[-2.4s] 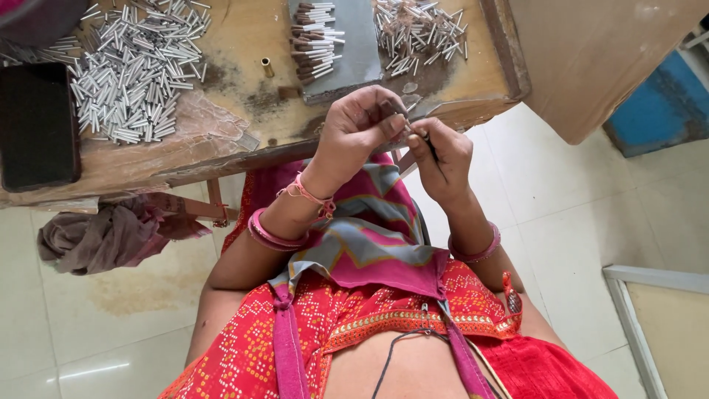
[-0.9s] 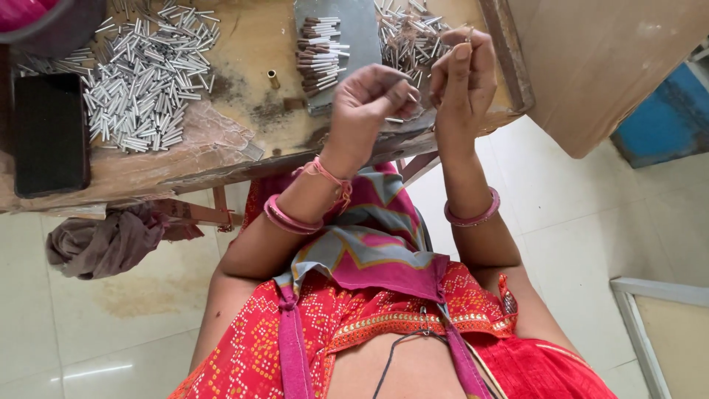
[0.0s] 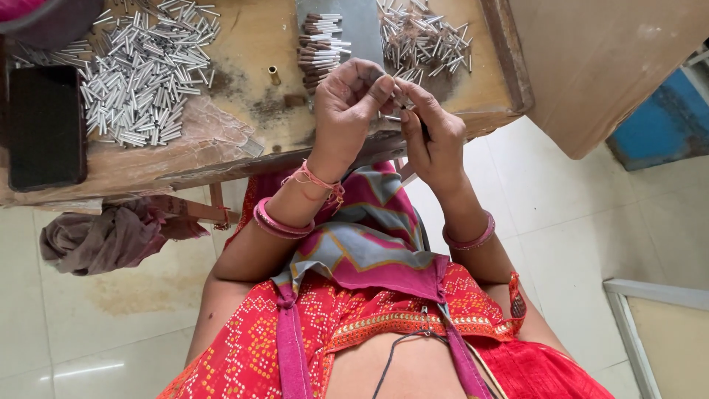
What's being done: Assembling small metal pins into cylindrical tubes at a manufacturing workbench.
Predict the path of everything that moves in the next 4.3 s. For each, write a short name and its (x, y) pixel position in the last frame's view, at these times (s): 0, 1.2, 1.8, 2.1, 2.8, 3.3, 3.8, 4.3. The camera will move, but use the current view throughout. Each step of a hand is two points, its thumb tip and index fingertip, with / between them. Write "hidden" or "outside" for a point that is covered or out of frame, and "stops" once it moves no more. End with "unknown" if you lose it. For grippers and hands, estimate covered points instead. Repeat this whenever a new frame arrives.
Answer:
thin black hand tool: (421, 125) (438, 146) (428, 162) (433, 168) (429, 167) (407, 123) (428, 119) (447, 92)
small silver tube with brown tip: (397, 101) (410, 124) (402, 125) (411, 145) (404, 140) (339, 69) hidden hidden
small silver tube with brown tip: hidden hidden hidden hidden hidden (393, 119) (407, 110) (413, 128)
left hand: (387, 79)/(387, 79) (401, 119)/(403, 113) (396, 118)/(397, 118) (408, 136)/(408, 136) (410, 143)/(401, 135) (331, 79)/(336, 71) (399, 131)/(400, 122) (407, 119)/(406, 121)
right hand: (408, 106)/(403, 80) (413, 133)/(421, 134) (406, 151)/(412, 149) (413, 150)/(418, 149) (413, 150)/(415, 149) (408, 121)/(403, 114) (408, 120)/(412, 115) (443, 93)/(429, 77)

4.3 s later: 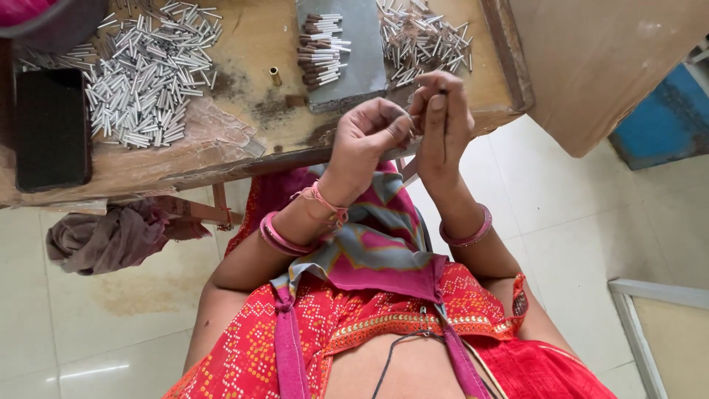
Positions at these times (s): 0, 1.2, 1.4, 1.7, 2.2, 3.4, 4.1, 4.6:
thin black hand tool: (443, 93) (424, 151) (429, 157) (425, 159) (427, 164) (391, 110) (442, 96) (393, 133)
small silver tube with brown tip: (411, 130) (392, 126) (402, 141) (402, 144) (402, 151) (320, 31) hidden hidden
small silver tube with brown tip: hidden hidden hidden hidden hidden (380, 96) (414, 139) (381, 122)
left hand: (404, 120)/(403, 123) (390, 123)/(386, 116) (397, 133)/(397, 124) (395, 133)/(395, 127) (401, 141)/(397, 134) (313, 28)/(311, 22) (401, 125)/(398, 129) (371, 106)/(369, 106)
right hand: (440, 94)/(426, 79) (404, 142)/(400, 129) (409, 143)/(411, 143) (410, 146)/(412, 147) (404, 153)/(409, 149) (381, 108)/(392, 101) (418, 100)/(418, 94) (393, 131)/(385, 109)

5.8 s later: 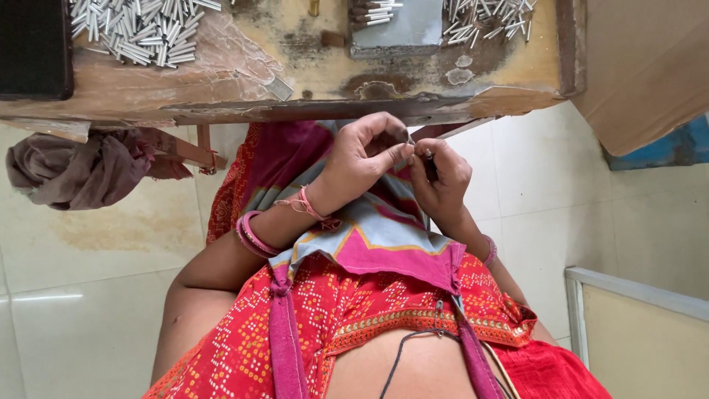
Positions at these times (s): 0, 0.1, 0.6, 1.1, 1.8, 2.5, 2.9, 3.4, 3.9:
thin black hand tool: (430, 166) (424, 169) (428, 172) (482, 71) (482, 56) (455, 76) (452, 91) (474, 126) (477, 133)
small silver tube with brown tip: (411, 141) (408, 141) (407, 150) (411, 72) hidden hidden hidden hidden hidden
small silver tube with brown tip: hidden hidden hidden hidden (459, 65) (447, 59) (442, 78) (451, 92) (454, 107)
left hand: (408, 146)/(403, 135) (407, 150)/(403, 142) (407, 148)/(405, 140) (403, 81)/(403, 69) (456, 70)/(462, 56) (438, 38)/(434, 35) (436, 58)/(434, 57) (448, 89)/(445, 84) (452, 94)/(451, 90)
right hand: (412, 153)/(418, 150) (408, 154)/(414, 149) (410, 162)/(410, 157) (463, 49)/(467, 49) (462, 60)/(455, 56) (454, 72)/(454, 43) (449, 89)/(454, 50) (452, 111)/(450, 100) (454, 116)/(462, 119)

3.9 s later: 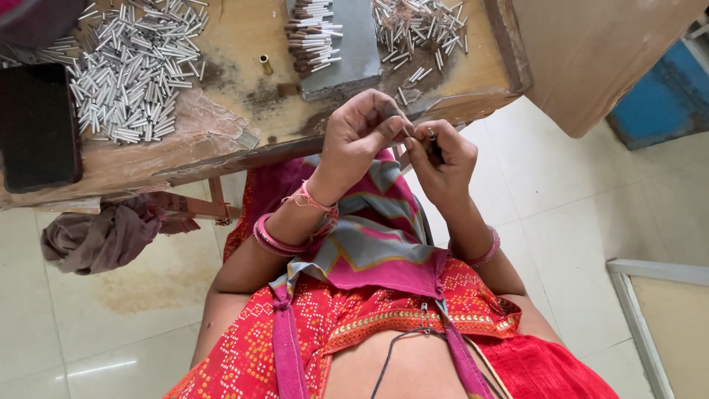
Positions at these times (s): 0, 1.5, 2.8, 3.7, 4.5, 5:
thin black hand tool: (434, 149) (402, 112) (433, 149) (438, 163) (436, 79) (429, 82)
small silver tube with brown tip: hidden (388, 101) (406, 133) (413, 148) (338, 37) hidden
small silver tube with brown tip: hidden hidden hidden hidden (416, 64) (403, 84)
left hand: (399, 119)/(396, 116) (377, 91)/(377, 86) (396, 127)/(398, 118) (411, 141)/(407, 132) (342, 43)/(340, 28) (406, 94)/(405, 74)
right hand: (409, 137)/(417, 138) (409, 104)/(398, 95) (409, 139)/(415, 141) (414, 149)/(418, 148) (425, 83)/(433, 71) (412, 88)/(410, 84)

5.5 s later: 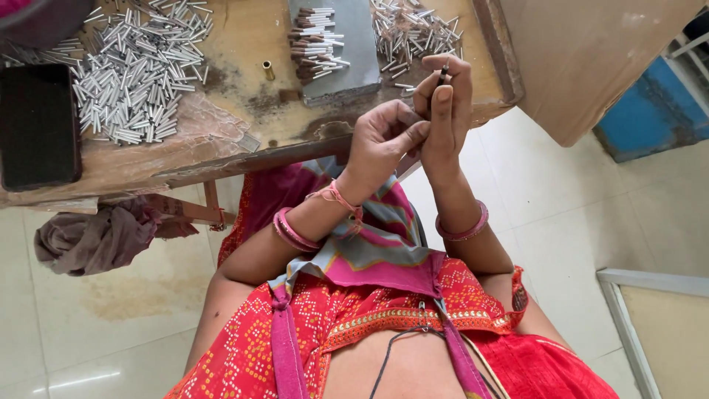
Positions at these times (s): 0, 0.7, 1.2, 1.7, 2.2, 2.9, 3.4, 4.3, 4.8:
thin black hand tool: (443, 78) (399, 122) (423, 144) (435, 152) (430, 98) (445, 102) (463, 76) (424, 141) (435, 154)
small silver tube with brown tip: (419, 125) (389, 110) (389, 120) (407, 136) (356, 71) hidden hidden hidden hidden
small silver tube with brown tip: hidden hidden hidden (413, 92) (406, 91) (412, 105) (429, 129) (399, 112) (411, 137)
left hand: (422, 126)/(415, 128) (379, 92)/(377, 93) (390, 108)/(381, 104) (400, 125)/(399, 122) (350, 69)/(347, 64) (424, 120)/(417, 79) (426, 129)/(423, 124) (393, 111)/(390, 104) (405, 132)/(402, 126)
right hand: (445, 86)/(428, 70) (402, 122)/(396, 100) (402, 136)/(398, 123) (413, 142)/(420, 143) (424, 90)/(428, 74) (424, 102)/(423, 100) (456, 85)/(441, 73) (411, 129)/(409, 101) (416, 140)/(423, 139)

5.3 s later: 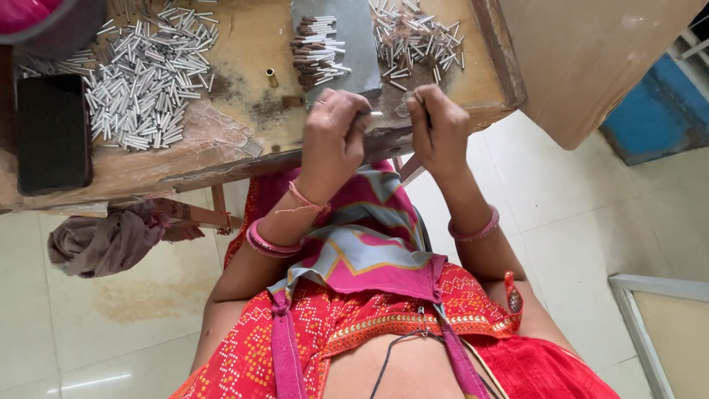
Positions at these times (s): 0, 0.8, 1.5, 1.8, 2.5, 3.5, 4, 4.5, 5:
thin black hand tool: (425, 111) (427, 139) (393, 128) (400, 146) (423, 160) (407, 84) (428, 91) (429, 78) (400, 115)
small silver tube with brown tip: hidden (397, 107) (383, 115) (386, 128) (398, 146) (329, 68) hidden hidden hidden
small silver tube with brown tip: hidden hidden hidden hidden hidden hidden (404, 85) (403, 97) (390, 103)
left hand: (364, 117)/(364, 110) (383, 116)/(396, 94) (374, 100)/(369, 99) (382, 123)/(376, 119) (391, 133)/(390, 128) (330, 83)/(329, 70) (407, 90)/(402, 73) (402, 91)/(400, 92) (374, 79)/(375, 80)
right hand: (412, 100)/(414, 103) (426, 93)/(415, 91) (389, 122)/(383, 97) (385, 138)/(385, 101) (403, 150)/(407, 153) (408, 82)/(403, 72) (406, 84)/(413, 78) (436, 83)/(426, 63) (407, 115)/(396, 88)

